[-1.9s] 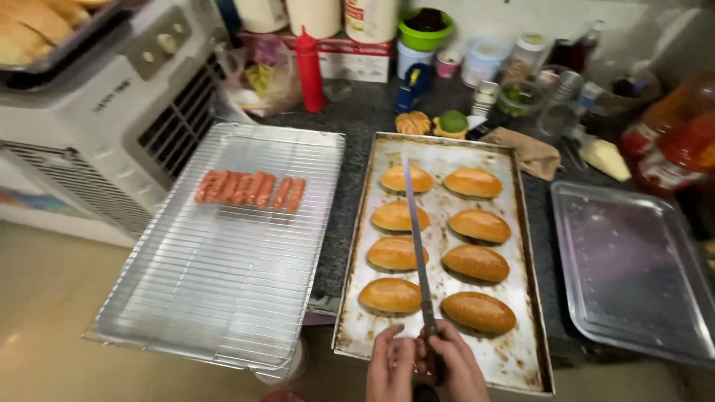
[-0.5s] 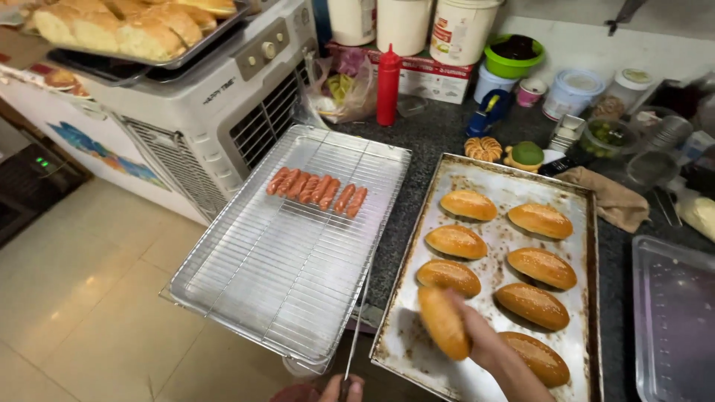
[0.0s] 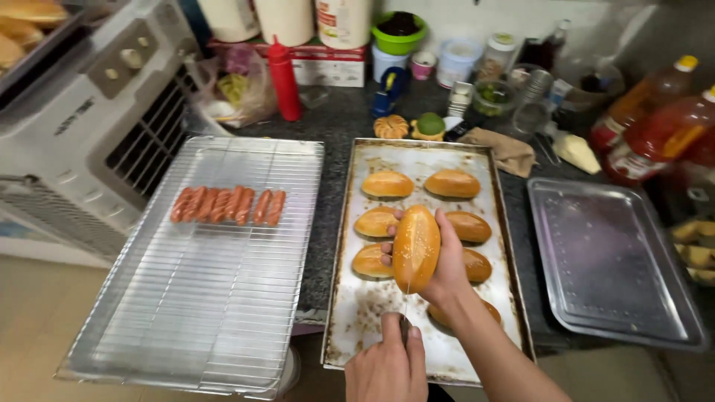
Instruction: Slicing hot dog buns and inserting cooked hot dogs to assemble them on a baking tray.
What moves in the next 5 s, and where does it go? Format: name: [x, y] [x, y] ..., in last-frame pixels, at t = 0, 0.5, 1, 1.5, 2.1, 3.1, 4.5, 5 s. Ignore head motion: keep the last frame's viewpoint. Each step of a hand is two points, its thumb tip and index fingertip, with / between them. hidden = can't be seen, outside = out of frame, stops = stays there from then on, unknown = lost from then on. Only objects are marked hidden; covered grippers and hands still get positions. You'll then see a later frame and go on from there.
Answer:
long bread knife: [409, 284] [408, 268] [401, 277] [399, 283] [400, 293] [398, 290] hidden hidden
sesame hot dog bun: [416, 248] [407, 259] [402, 261] [400, 265] [402, 266] [401, 268] [349, 313] [349, 313]
left hand: [416, 331]/[401, 329] [412, 332]/[397, 332] [405, 343]/[387, 338] [403, 345]/[387, 341] [406, 354]/[389, 353] [403, 351]/[386, 353] unknown
right hand: [436, 208]/[395, 214] [425, 217]/[389, 227] [418, 220]/[384, 229] [413, 224]/[381, 234] [414, 225]/[384, 235] [410, 226]/[383, 234] [366, 267]/[369, 261] [377, 231]/[387, 237]

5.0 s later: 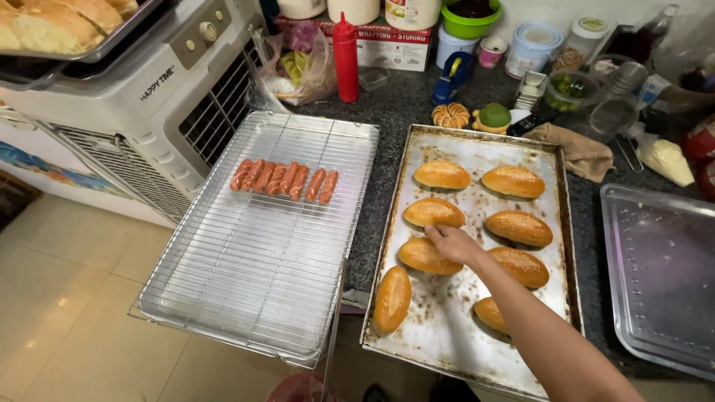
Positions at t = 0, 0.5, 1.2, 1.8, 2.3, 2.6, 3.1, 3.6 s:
long bread knife: hidden [375, 328] [453, 285] [445, 286] [443, 291] [445, 292] [444, 284] [444, 304]
sesame hot dog bun: [429, 256] [442, 263] [463, 291] [453, 291] [452, 287] [454, 281] [451, 285] [458, 268]
right hand: [423, 224]/[432, 232] [445, 234]/[432, 247] [478, 236]/[435, 240] [469, 238]/[429, 242] [466, 235]/[430, 239] [469, 230]/[434, 235] [466, 232]/[431, 239] [471, 220]/[440, 224]

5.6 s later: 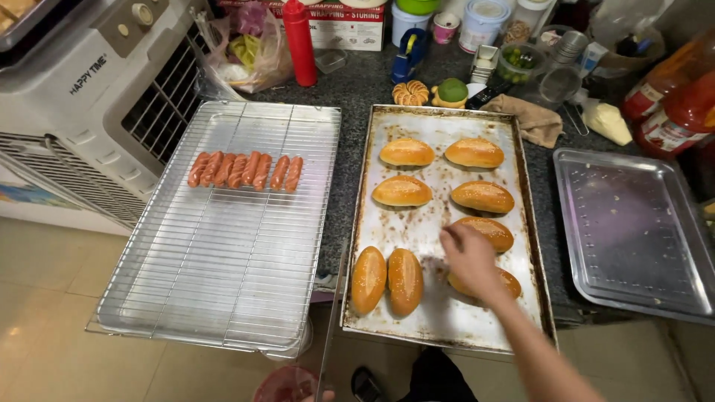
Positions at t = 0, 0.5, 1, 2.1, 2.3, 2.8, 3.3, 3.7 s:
long bread knife: hidden hidden [383, 325] [427, 256] [428, 255] [425, 247] [423, 271] [425, 251]
sesame hot dog bun: [487, 284] [483, 298] [490, 251] [433, 244] [432, 242] [426, 240] [432, 231] [429, 238]
right hand: [437, 237]/[442, 233] [465, 277]/[470, 281] [497, 224]/[462, 217] [446, 194]/[411, 203] [445, 193]/[414, 202] [443, 189]/[413, 199] stops

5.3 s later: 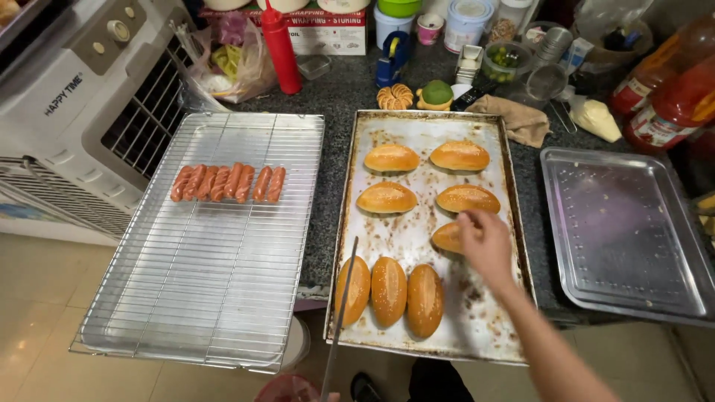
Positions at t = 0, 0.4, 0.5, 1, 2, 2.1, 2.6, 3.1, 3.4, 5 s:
sesame hot dog bun: [456, 237] [464, 243] [464, 246] [483, 238] [424, 274] [425, 276] [430, 264] [426, 252] [421, 249] [468, 296]
right hand: [456, 221]/[459, 220] [454, 217]/[463, 225] [451, 226]/[460, 231] [501, 214]/[459, 213] [437, 214]/[403, 224] [438, 216]/[404, 223] [439, 206]/[407, 214] [441, 198]/[408, 205] [438, 196]/[406, 203] [484, 181]/[486, 182]

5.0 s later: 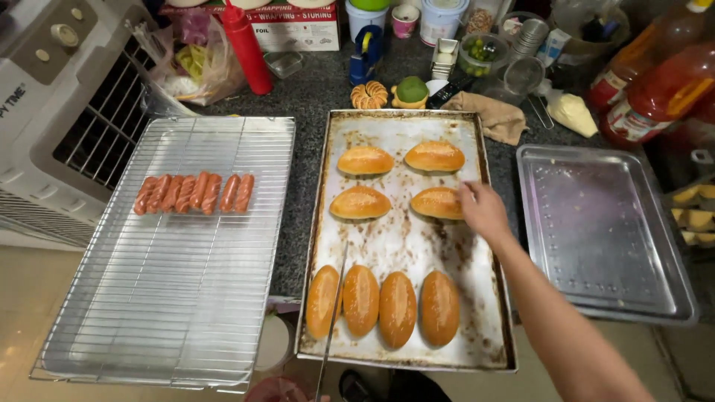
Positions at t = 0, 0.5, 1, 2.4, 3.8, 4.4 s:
long bread knife: hidden hidden hidden [443, 252] [456, 272] [463, 272]
sesame hot dog bun: [440, 203] [440, 218] [456, 218] [447, 248] [468, 224] [477, 225]
right hand: [459, 186]/[463, 185] [428, 196]/[435, 201] [479, 192]/[437, 193] [460, 204]/[423, 206] [473, 182]/[442, 182] [483, 187]/[454, 184]

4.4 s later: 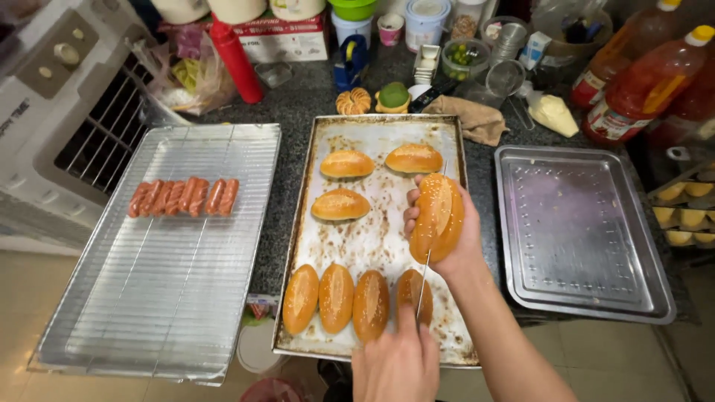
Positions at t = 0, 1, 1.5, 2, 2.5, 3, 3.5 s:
long bread knife: [427, 264] hidden hidden [302, 280] [347, 218] [343, 231] [347, 229]
sesame hot dog bun: [437, 218] [425, 233] stops
sesame hot dog bun: [340, 204] [340, 204] [327, 209] [332, 189] [329, 203] [323, 209] [327, 204]
right hand: [447, 182]/[419, 180] [407, 191]/[406, 182] [322, 196]/[338, 199] [367, 176]/[342, 177] [369, 175]/[335, 180] [359, 181]/[328, 185] [360, 174]/[331, 178]

